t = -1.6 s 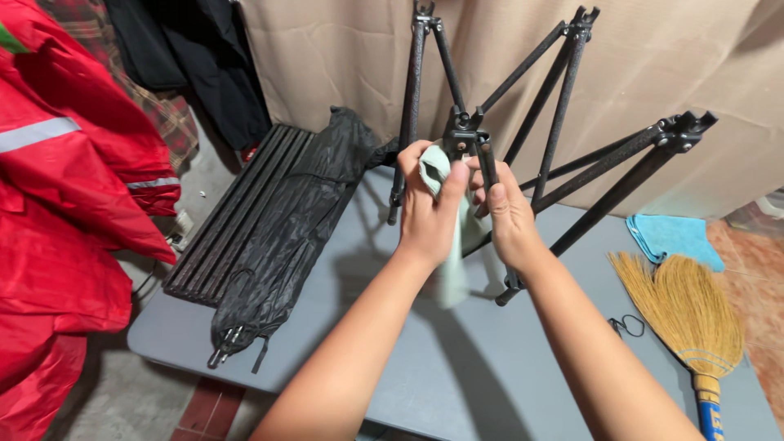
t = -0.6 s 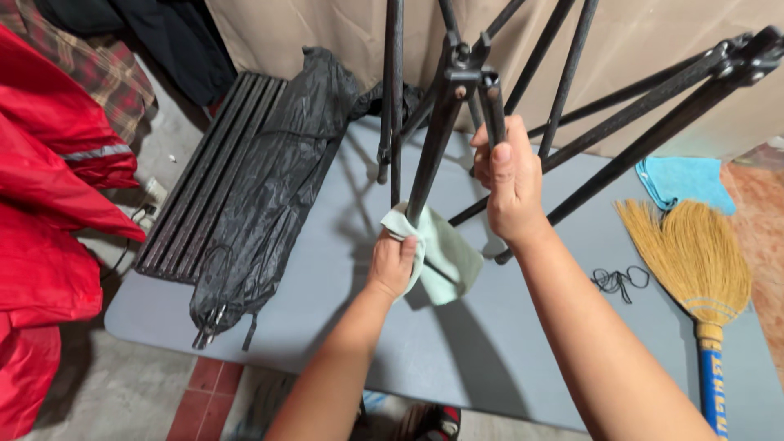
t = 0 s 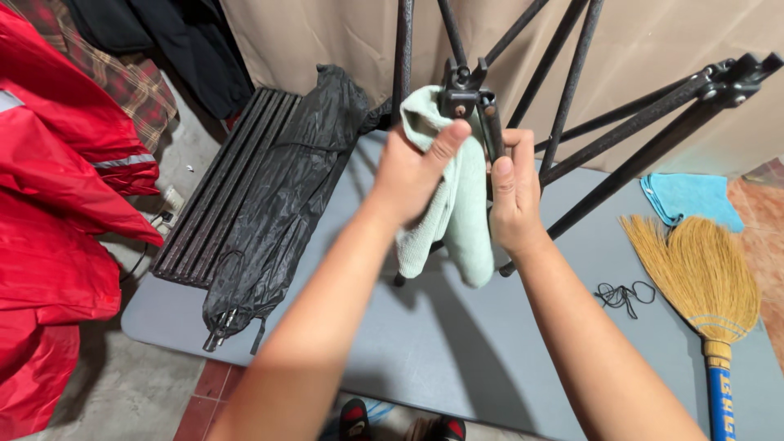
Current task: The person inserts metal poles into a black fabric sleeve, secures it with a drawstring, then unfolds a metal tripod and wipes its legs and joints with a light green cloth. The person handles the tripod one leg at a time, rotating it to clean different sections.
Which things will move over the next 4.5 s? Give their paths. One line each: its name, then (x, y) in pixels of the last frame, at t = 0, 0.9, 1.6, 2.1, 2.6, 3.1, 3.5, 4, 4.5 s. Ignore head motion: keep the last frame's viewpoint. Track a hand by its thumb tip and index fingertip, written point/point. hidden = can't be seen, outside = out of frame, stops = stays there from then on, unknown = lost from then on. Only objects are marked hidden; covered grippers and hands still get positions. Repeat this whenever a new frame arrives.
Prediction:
black metal folding frame: (527, 129) (488, 125) (487, 126) (489, 134) (478, 132) (477, 142) (478, 135) (498, 170) (508, 193)
light green cloth: (451, 190) (426, 251) (430, 247) (412, 253) (364, 263) (394, 260) (395, 276) (401, 289) (419, 290)
left hand: (465, 125)/(463, 115) (422, 256)/(399, 230) (431, 241)/(404, 216) (425, 244)/(402, 229) (380, 260)/(366, 239) (413, 254)/(403, 240) (395, 249)/(389, 250) (400, 230)/(411, 241) (425, 233)/(409, 259)
right hand: (501, 158)/(490, 144) (497, 165)/(491, 163) (494, 165)/(491, 160) (494, 163)/(494, 158) (501, 189)/(515, 156) (509, 292)/(534, 270) (512, 252)/(524, 231) (557, 273)/(562, 272) (568, 269)/(567, 271)

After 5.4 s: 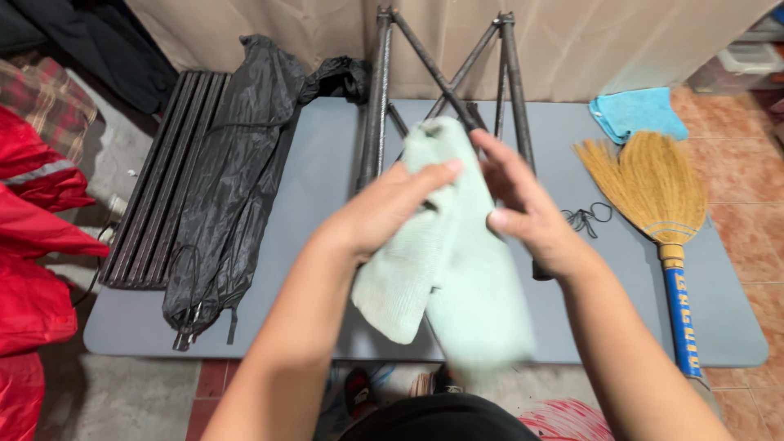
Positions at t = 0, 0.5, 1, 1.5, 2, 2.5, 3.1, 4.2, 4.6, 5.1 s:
black metal folding frame: (447, 110) (447, 110) (445, 136) (446, 139) (444, 138) (442, 142) (453, 135) (437, 60) (425, 68) (400, 42)
light green cloth: (447, 245) (668, 218) (512, 234) (507, 266) (561, 199) (549, 221) (548, 208) (518, 146) (538, 243) (391, 77)
left hand: (450, 164)/(469, 172) (500, 172)/(504, 168) (505, 191)/(493, 183) (514, 189)/(507, 199) (499, 186)/(473, 159) (513, 162)/(490, 118) (491, 151)/(473, 112) (364, 142)/(361, 140) (357, 155)/(350, 140) (335, 22)/outside
right hand: (488, 217)/(479, 146) (722, 194)/(722, 180) (516, 222)/(539, 220) (541, 217)/(501, 217) (517, 233)/(546, 222) (513, 256)/(534, 235) (547, 169)/(576, 155) (502, 131)/(519, 106) (497, 207)/(514, 195) (352, 133)/(379, 57)

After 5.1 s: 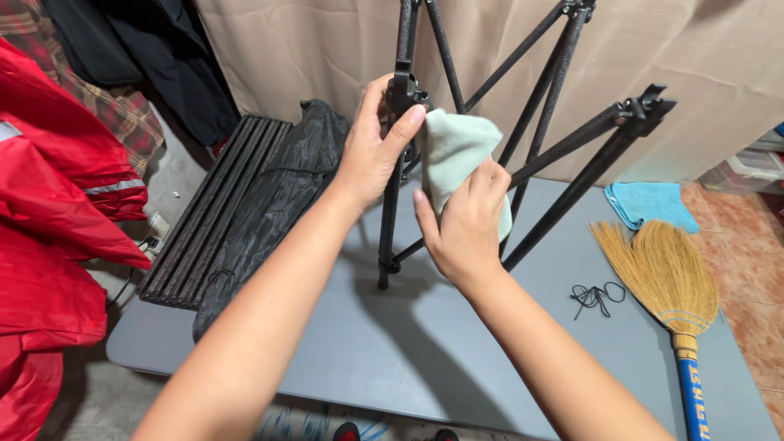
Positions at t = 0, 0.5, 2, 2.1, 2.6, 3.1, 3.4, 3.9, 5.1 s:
black metal folding frame: (484, 141) (476, 137) (480, 139) (480, 140) (482, 147) (476, 159) (478, 160) (481, 156) (472, 158)
light green cloth: (461, 159) (468, 167) (461, 177) (466, 223) (478, 236) (484, 258) (480, 253) (473, 290) (427, 258)
left hand: (423, 112)/(410, 82) (449, 125)/(420, 94) (433, 113)/(427, 98) (430, 119)/(424, 94) (413, 177)/(391, 139) (402, 176)/(382, 142) (401, 177)/(381, 141) (407, 192)/(399, 188) (410, 201)/(399, 191)
right hand: (417, 198)/(454, 143) (437, 194)/(455, 177) (446, 206)/(464, 180) (457, 244)/(479, 213) (457, 240)/(492, 214) (465, 263)/(479, 240) (460, 256)/(475, 230) (452, 284)/(463, 269) (432, 230)/(433, 224)

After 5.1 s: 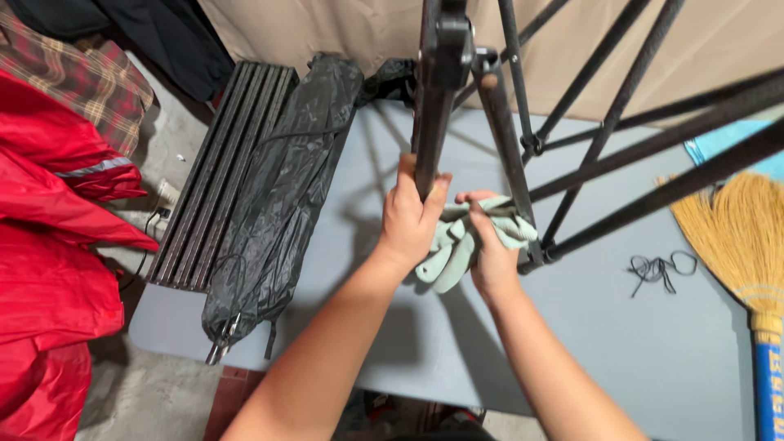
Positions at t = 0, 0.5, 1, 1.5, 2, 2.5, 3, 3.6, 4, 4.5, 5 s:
black metal folding frame: (533, 116) (531, 120) (536, 115) (538, 116) (544, 113) (583, 108) (585, 97) (576, 105) (578, 114) (566, 121) (566, 132)
light green cloth: (466, 241) (447, 256) (468, 241) (450, 252) (539, 328) (718, 192) (699, 178) (638, 196) (555, 186) (656, 157) (563, 187)
left hand: (446, 177)/(431, 164) (444, 181)/(430, 172) (441, 180)/(426, 171) (445, 178)/(428, 171) (435, 181)/(403, 154) (652, 273)/(627, 192) (675, 118)/(712, 78) (717, 146)/(701, 100) (559, 166)/(564, 164) (709, 123)/(754, 62) (537, 181)/(540, 152)
right hand: (472, 208)/(473, 199) (429, 236)/(436, 223) (464, 212)/(465, 213) (431, 237)/(430, 229) (566, 288)/(549, 285) (727, 262)/(642, 200) outside outside outside outside/(775, 103) outside/(762, 103)

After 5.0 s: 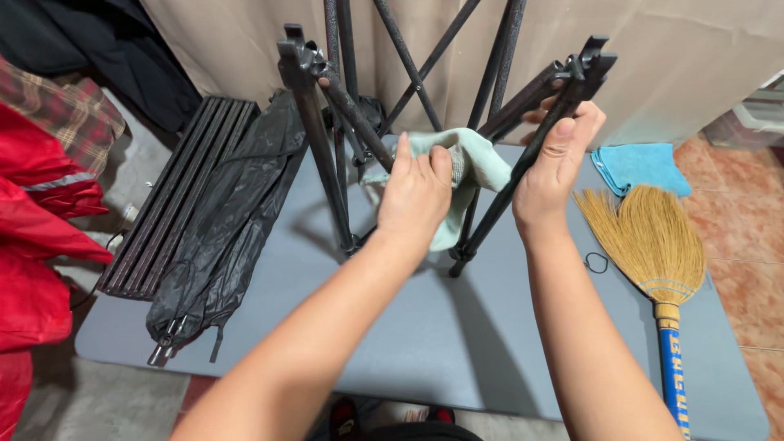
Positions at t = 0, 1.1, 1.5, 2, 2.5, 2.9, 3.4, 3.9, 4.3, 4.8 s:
black metal folding frame: (416, 123) (408, 117) (401, 113) (389, 111) (396, 113) (396, 113) (396, 113) (389, 115) (383, 116) (385, 121)
light green cloth: (451, 178) (461, 164) (434, 166) (445, 121) (449, 236) (520, 281) (497, 146) (467, 175) (442, 230) (465, 157)
left hand: (432, 174)/(430, 150) (453, 155)/(453, 134) (437, 145)/(436, 106) (452, 108)/(430, 96) (467, 241)/(428, 191) (477, 256)/(464, 236) (458, 189)/(447, 155) (437, 151)/(432, 133) (437, 157)/(428, 141) (433, 159)/(428, 142)
right hand: (569, 123)/(552, 105) (562, 132)/(551, 103) (528, 132)/(522, 108) (516, 127)/(515, 99) (460, 261)/(507, 201) (543, 246)/(542, 218) (520, 153)/(515, 127) (478, 165)/(507, 137) (438, 242)/(456, 217) (501, 168)/(510, 126)

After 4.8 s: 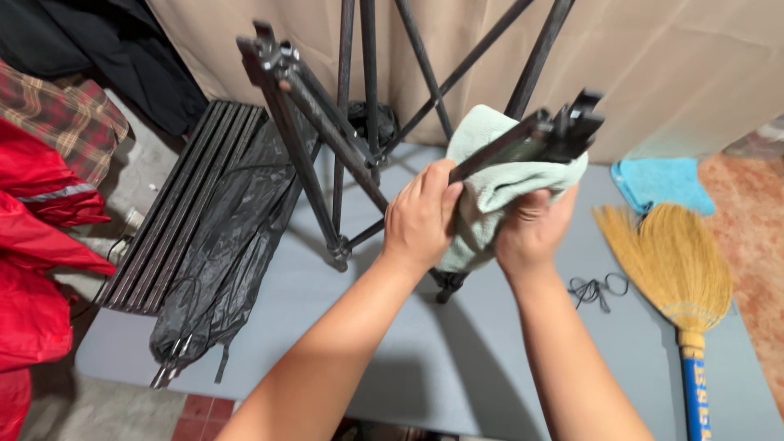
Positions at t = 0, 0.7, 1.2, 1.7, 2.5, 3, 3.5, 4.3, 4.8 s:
black metal folding frame: (407, 141) (409, 142) (407, 139) (420, 143) (383, 130) (385, 130) (408, 141) (400, 134) (399, 134)
light green cloth: (496, 181) (458, 250) (495, 200) (476, 243) (457, 286) (438, 295) (430, 330) (470, 325) (472, 306)
left hand: (459, 181)/(452, 162) (458, 173)/(450, 157) (462, 178)/(453, 160) (497, 256)/(488, 209) (442, 132)/(442, 159) (407, 127)/(405, 165) (393, 124)/(390, 169) (369, 111)/(375, 156) (384, 119)/(381, 167)
right hand: (539, 197)/(546, 146) (459, 265)/(460, 238) (512, 193)/(508, 171) (467, 272)/(475, 266) (490, 274)/(471, 261) (434, 300)/(429, 278) (414, 329)/(412, 294) (460, 321)/(434, 285) (458, 307)/(459, 289)

